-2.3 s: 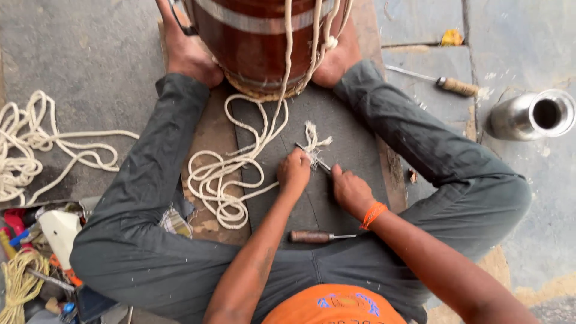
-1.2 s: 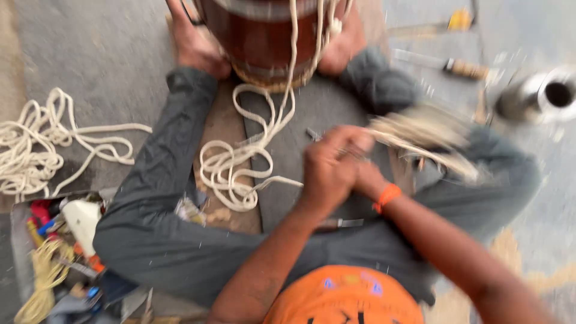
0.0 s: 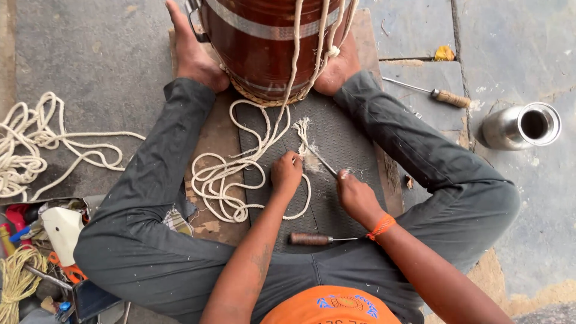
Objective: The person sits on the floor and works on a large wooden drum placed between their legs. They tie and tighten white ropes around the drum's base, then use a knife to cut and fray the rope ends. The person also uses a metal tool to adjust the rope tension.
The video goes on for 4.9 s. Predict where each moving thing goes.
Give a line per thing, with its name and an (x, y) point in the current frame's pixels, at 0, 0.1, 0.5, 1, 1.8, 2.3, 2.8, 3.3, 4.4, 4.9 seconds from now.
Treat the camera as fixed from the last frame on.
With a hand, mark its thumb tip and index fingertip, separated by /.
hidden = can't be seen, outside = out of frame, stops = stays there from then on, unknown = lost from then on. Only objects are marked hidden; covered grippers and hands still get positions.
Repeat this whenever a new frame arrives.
knife with wooden handle: (328, 167) (325, 175) (329, 174) (328, 177) (326, 170) (334, 160) (343, 148) (343, 148) (343, 148) (334, 159)
large tuft of white fibers: hidden hidden hidden hidden hidden hidden (315, 136) (375, 97) (482, 40) (482, 40)
left hand: (299, 160)/(297, 160) (301, 162)/(300, 163) (309, 167)/(308, 166) (302, 163)/(299, 164) (298, 164)/(295, 165) (307, 181)/(303, 180) (264, 163)/(261, 165) (270, 168)/(267, 168) (276, 168)/(273, 168) (295, 151)/(294, 150)
right hand: (342, 183)/(343, 179) (340, 185)/(340, 178) (336, 189)/(339, 185) (340, 187)/(341, 182) (340, 187)/(344, 185) (337, 190)/(340, 186) (312, 161)/(316, 141) (387, 94)/(389, 97) (410, 90)/(425, 72) (353, 183)/(348, 170)

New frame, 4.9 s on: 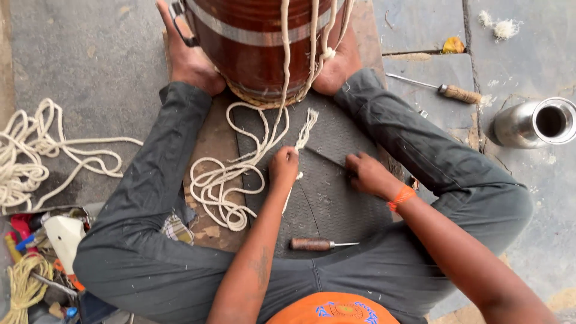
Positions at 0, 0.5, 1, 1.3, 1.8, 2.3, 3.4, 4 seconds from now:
white drum rope with frayed end: (245, 167) (246, 168) (247, 167) (247, 165) (250, 166) (248, 166) (248, 167) (239, 181)
knife with wooden handle: (337, 163) (334, 190) (338, 169) (345, 171) (352, 183) hidden (322, 166) (333, 172)
left hand: (297, 150)/(295, 149) (298, 155)/(297, 157) (298, 155)/(298, 156) (298, 155)/(297, 155) (299, 154)/(297, 156) (298, 155)/(296, 157) (301, 157)/(301, 164) (306, 134)/(307, 131)
right hand: (357, 183)/(351, 170) (348, 213)/(354, 189) (352, 187)/(358, 178) (357, 196)/(365, 182) (369, 203)/(373, 195) (367, 217)/(376, 205) (339, 179)/(344, 176) (347, 181)/(352, 177)

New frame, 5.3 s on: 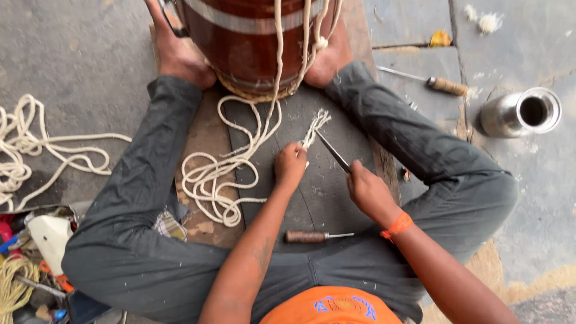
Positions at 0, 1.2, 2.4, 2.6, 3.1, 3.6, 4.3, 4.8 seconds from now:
white drum rope with frayed end: (239, 159) (237, 172) (230, 168) (229, 171) (236, 167) stops
knife with wooden handle: (337, 156) (354, 151) (333, 148) (348, 157) (348, 157) (350, 152) (294, 145) (331, 155)
small tuft of white fibers: hidden (323, 137) (323, 137) (305, 136) (415, 58) stops
left hand: (304, 154)/(301, 155) (302, 139)/(301, 138) (274, 155)/(274, 158) (276, 156)/(275, 160) (298, 143)/(295, 142) (294, 153)/(292, 156) (317, 159)/(316, 158) (295, 147)/(292, 149)
right hand: (349, 181)/(355, 178) (354, 168)/(362, 168) (340, 159)/(349, 152) (319, 151)/(323, 139) (407, 113)/(405, 105) (355, 174)/(363, 162) (328, 176)/(329, 174) (342, 174)/(348, 171)

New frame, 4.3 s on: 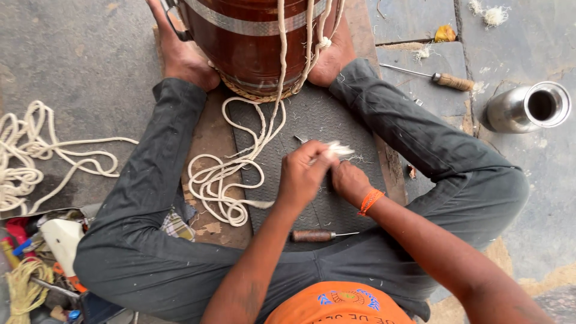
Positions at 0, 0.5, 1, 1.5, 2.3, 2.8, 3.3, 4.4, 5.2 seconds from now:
white drum rope with frayed end: (243, 160) (245, 164) (244, 159) (243, 157) (247, 169) (245, 168) (255, 166) (241, 170) (238, 164)
knife with wooden handle: (302, 141) (339, 151) (307, 142) (343, 148) (334, 166) (324, 160) (336, 163) (346, 141) (346, 141)
left hand: (325, 155)/(324, 154) (303, 145)/(300, 146) (320, 153)/(317, 153) (302, 146)/(300, 146) (313, 131)/(312, 129) (301, 155)/(298, 158) (308, 176)/(307, 176) (283, 173)/(281, 174) (285, 172)/(282, 169)
right hand: (335, 174)/(336, 172) (349, 172)/(355, 169) (338, 168)/(337, 163) (351, 179)/(357, 175) (341, 183)/(346, 180) (339, 180)/(339, 176) (339, 172)/(344, 173) (318, 139)/(317, 127) (458, 64)/(485, 32)

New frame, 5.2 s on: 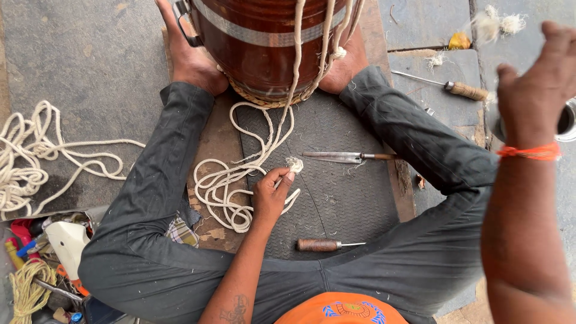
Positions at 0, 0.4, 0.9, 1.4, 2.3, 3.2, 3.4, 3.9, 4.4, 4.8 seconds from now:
white drum rope with frayed end: (247, 167) (254, 167) (254, 167) (247, 170) (248, 162) (251, 166) (254, 168) (250, 162) (250, 164) (238, 180)
knife with wooden handle: (353, 157) (353, 157) (367, 156) (351, 166) (329, 159) (334, 164) (338, 163) (354, 170) (331, 157) (338, 167)
left hand: (294, 177)/(291, 173) (313, 185)/(313, 179) (290, 176)/(289, 170) (310, 141)/(308, 137) (322, 150)/(322, 152) (314, 156)/(311, 159) (323, 166)/(322, 168) (311, 144)/(309, 144) (312, 157)/(309, 160) (306, 144)/(306, 136)
right hand: (484, 70)/(518, 36) (320, 188)/(316, 179) (389, 136)/(388, 132) (366, 174)/(363, 162) (342, 173)/(341, 169) (352, 183)/(352, 178) (355, 181)/(355, 174) (365, 182)/(372, 179) (352, 173)/(352, 167) (351, 178)/(355, 174)

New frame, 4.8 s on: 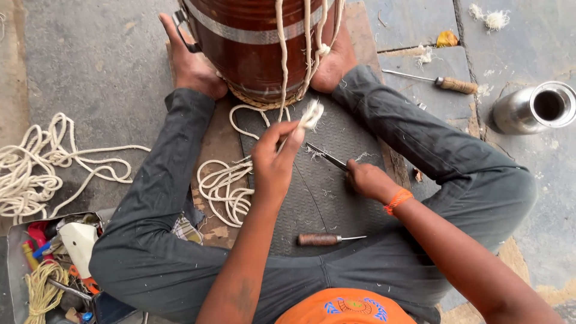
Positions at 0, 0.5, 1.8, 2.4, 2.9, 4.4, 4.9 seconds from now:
white drum rope with frayed end: (236, 173) (250, 167) (254, 166) stops
knife with wooden handle: (333, 160) (327, 157) (331, 158) (329, 156) (344, 155) (340, 154) (333, 152)
left hand: (299, 136)/(299, 129) (306, 151)/(302, 153) (313, 152)/(309, 155) (301, 186)/(300, 182) (312, 140)/(309, 142) (313, 146)/(309, 147) (312, 162)/(308, 163)

